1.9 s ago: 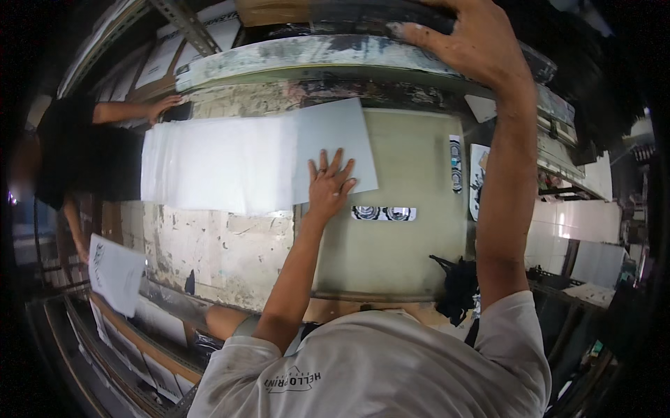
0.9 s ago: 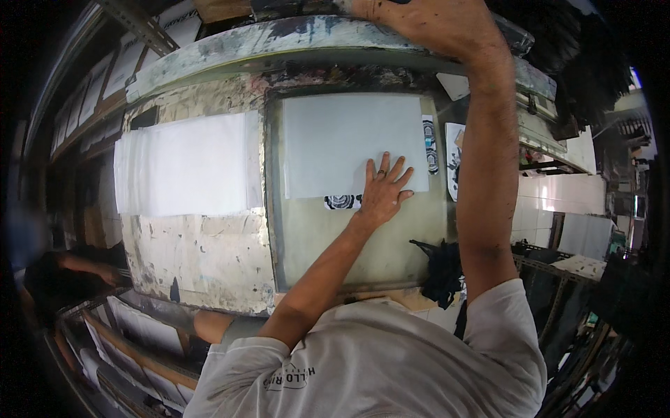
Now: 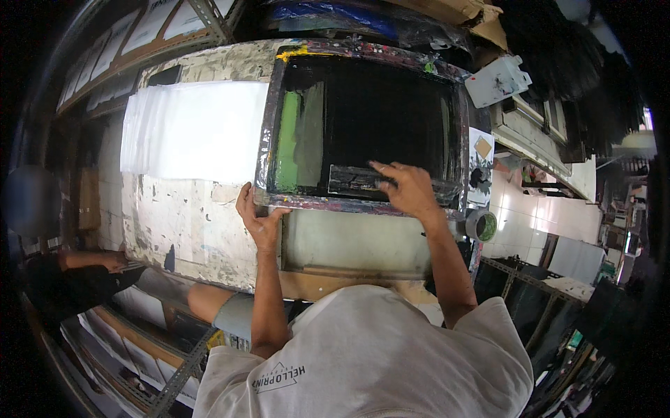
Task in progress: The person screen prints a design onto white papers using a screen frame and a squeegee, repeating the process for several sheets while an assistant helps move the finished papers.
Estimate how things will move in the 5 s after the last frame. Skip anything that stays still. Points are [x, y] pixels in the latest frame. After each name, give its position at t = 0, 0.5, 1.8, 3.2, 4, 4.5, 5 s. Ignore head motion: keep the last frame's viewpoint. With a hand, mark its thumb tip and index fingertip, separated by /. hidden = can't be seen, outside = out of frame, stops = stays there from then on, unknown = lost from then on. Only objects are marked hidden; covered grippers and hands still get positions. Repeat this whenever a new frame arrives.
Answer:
paint-stained screen frame: [366, 127] [364, 129] [383, 101] [366, 18] [366, 16] [389, 20] [409, 23]
black ink-covered squeegee: [393, 184] [390, 95] [425, 99] outside outside [465, 3] [459, 4]
white paper sheet: [394, 168] [394, 168] [394, 168] [187, 177] [46, 254] [46, 254] hidden
white paper sheet: hidden hidden hidden hidden [206, 133] [322, 134] [377, 131]
left hand: [288, 206]/[255, 186] [290, 212]/[256, 192] [238, 144]/[205, 130] [201, 188]/[185, 184] [230, 154]/[227, 154] [335, 168]/[331, 146] [393, 170]/[399, 149]
right hand: [379, 186]/[373, 160] [384, 102]/[374, 73] [403, 131]/[416, 71] outside outside outside outside

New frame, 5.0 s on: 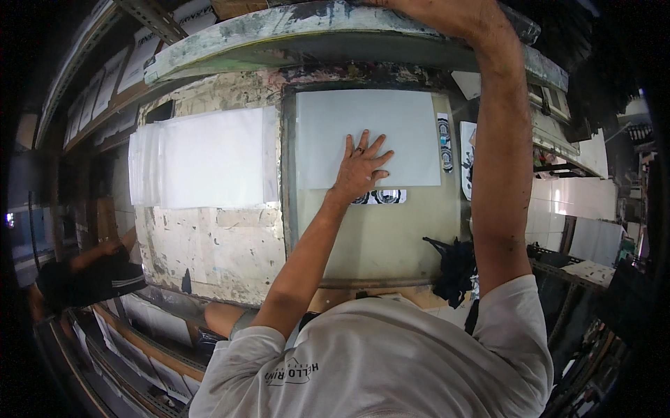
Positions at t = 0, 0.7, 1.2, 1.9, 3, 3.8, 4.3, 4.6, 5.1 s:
paint-stained screen frame: [354, 31] [347, 43] [343, 133] [347, 139] [350, 133] [366, 46] [319, 44] [318, 44] [324, 38]
black ink-covered squeegee: outside [392, 2] [378, 160] [376, 124] [389, 197] [403, 7] outside outside outside
white paper sheet: [367, 139] [366, 146] hidden hidden hidden [372, 141] [286, 143] [181, 191] [91, 283]
left hand: [388, 176]/[392, 154] [392, 180]/[394, 151] [258, 200]/[223, 177] [290, 229]/[258, 212] [261, 216]/[232, 203] [314, 173]/[306, 179] [219, 188]/[217, 187] [192, 216]/[180, 218] [256, 181]/[249, 180]
right hand: outside [358, 7]/outside [381, 173]/[373, 141] [372, 134]/[359, 104] [371, 208]/[356, 178] [366, 12]/outside [367, 18]/outside [387, 20]/outside [386, 17]/outside

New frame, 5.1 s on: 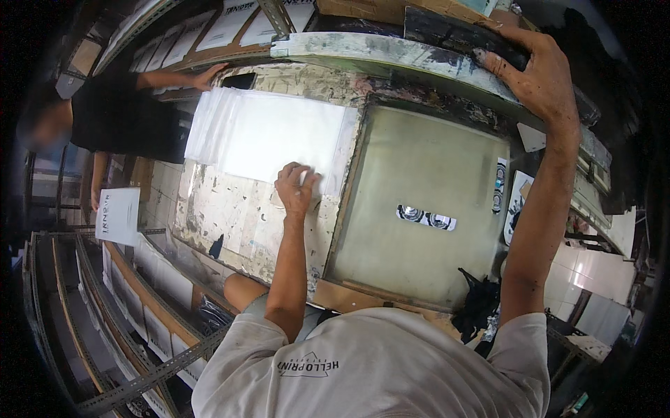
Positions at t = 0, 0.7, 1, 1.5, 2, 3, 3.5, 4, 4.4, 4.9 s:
paint-stained screen frame: [429, 63] [434, 64] [443, 73] [461, 74] [445, 81] [416, 158] [416, 158] [422, 157] [433, 149] [458, 82]
black ink-covered squeegee: [497, 46] [497, 47] [494, 47] [493, 54] [492, 61] [437, 182] [450, 102] [447, 166] [463, 180] [495, 57]
white paper sheet: [283, 138] [334, 154] [391, 151] [430, 168] [429, 167] hidden hidden hidden hidden [429, 166]
left hand: [317, 173]/[311, 170] [372, 189]/[366, 168] [426, 191]/[431, 169] [463, 213]/[470, 191] [458, 208]/[465, 181] [335, 225]/[312, 203] [335, 227]/[310, 204] [328, 222]/[310, 200] [304, 171]/[274, 152] [370, 194]/[359, 186]
right hand: [486, 61]/[504, 33] [488, 60]/[505, 31] [476, 51]/[493, 27] [472, 46]/[484, 28] [476, 59]/[489, 32] [427, 192]/[424, 159] [441, 101]/[434, 78] [440, 168]/[427, 148] [439, 202]/[449, 154] [474, 57]/[489, 29]

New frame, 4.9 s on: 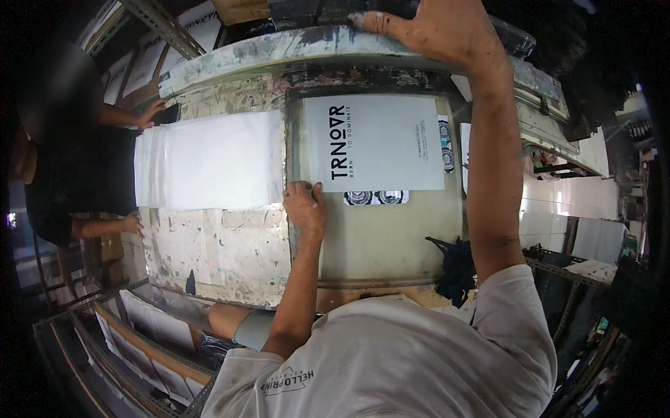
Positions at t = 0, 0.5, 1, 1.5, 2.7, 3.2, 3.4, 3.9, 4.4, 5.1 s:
paint-stained screen frame: [358, 52] [342, 47] [311, 34] [306, 40] [316, 40] [356, 40] [353, 42] [344, 53] [342, 142] [356, 137]
black ink-covered squeegee: [393, 13] [388, 6] outside outside outside hidden hidden hidden [376, 153] [382, 134]
white paper sheet: [373, 143] [375, 144] [326, 156] [220, 200] hidden hidden hidden hidden hidden hidden
white paper sheet: hidden hidden hidden hidden [306, 159] [370, 138] [373, 144] [372, 145] hidden hidden
left hand: [319, 187]/[306, 183] [318, 185]/[313, 186] [248, 192]/[247, 195] [165, 242]/[160, 247] [335, 190]/[327, 175] [391, 178]/[396, 158] [393, 185]/[397, 166] [396, 188]/[400, 166] [262, 195]/[237, 179] [297, 229]/[263, 212]
right hand: [368, 20]/outside [372, 17]/outside [390, 7]/outside [385, 12]/outside [379, 11]/outside [355, 0]/outside outside [361, 5]/outside [384, 164]/[375, 129] [380, 146]/[365, 115]

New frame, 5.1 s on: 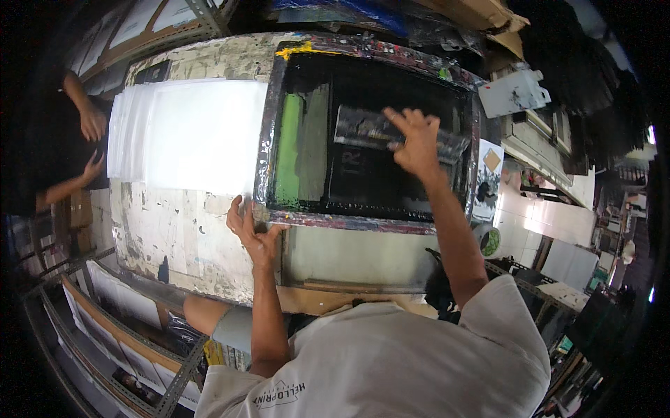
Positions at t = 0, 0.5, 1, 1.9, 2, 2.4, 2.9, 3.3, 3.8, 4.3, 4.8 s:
paint-stained screen frame: [372, 131] [368, 131] [375, 135] [437, 57] [447, 56] [448, 52] [377, 22] [370, 21] [388, 23] [428, 41] [454, 48]
black ink-covered squeegee: [401, 134] [407, 67] [405, 172] hidden hidden hidden [487, 0] outside outside [486, 14] [476, 42]
white paper sheet: hidden hidden hidden [386, 141] [390, 140] [396, 142] [258, 132] [161, 199] [161, 199] [161, 199] hidden
white paper sheet: hidden hidden hidden hidden hidden hidden hidden hidden [211, 140] [335, 143] [392, 143]
left hand: [291, 222]/[255, 199] [290, 223]/[253, 200] [280, 216]/[250, 194] [316, 175]/[307, 173] [317, 172]/[307, 170] [319, 163]/[315, 164] [185, 192]/[186, 193] [194, 197]/[180, 193] [226, 155]/[224, 155] [349, 172]/[348, 153] [396, 186]/[404, 165]
right hand: [395, 145]/[388, 110] [399, 71]/[392, 45] [400, 172]/[384, 150] [461, 24]/outside [464, 22]/outside [471, 22]/outside [473, 18]/outside [472, 25]/outside [477, 23]/outside [468, 16]/outside [468, 13]/[486, 0]

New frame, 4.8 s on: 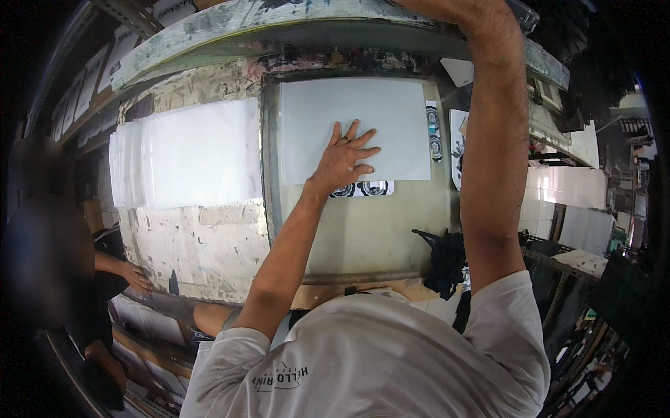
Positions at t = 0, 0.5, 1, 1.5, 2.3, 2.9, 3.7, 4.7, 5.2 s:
paint-stained screen frame: [335, 23] [331, 30] [316, 103] [335, 127] [334, 124] [333, 126] [311, 31] [296, 17] [296, 16]
black ink-covered squeegee: [357, 8] [353, 45] [349, 78] [368, 184] [361, 53] [377, 180] outside outside outside
white paper sheet: [354, 131] [355, 131] [339, 165] hidden hidden hidden [357, 127] [144, 217] [144, 217]
left hand: [373, 173]/[378, 150] [379, 179]/[382, 157] [241, 165]/[194, 145] [278, 219]/[237, 203] [281, 224]/[239, 208] [254, 213]/[213, 199] [296, 174]/[291, 175] [229, 189]/[216, 184] [247, 171]/[241, 167]
right hand: outside outside [348, 98]/[345, 43] [358, 191]/[344, 161] [352, 56]/[339, 36] [367, 187]/[349, 153] outside outside outside

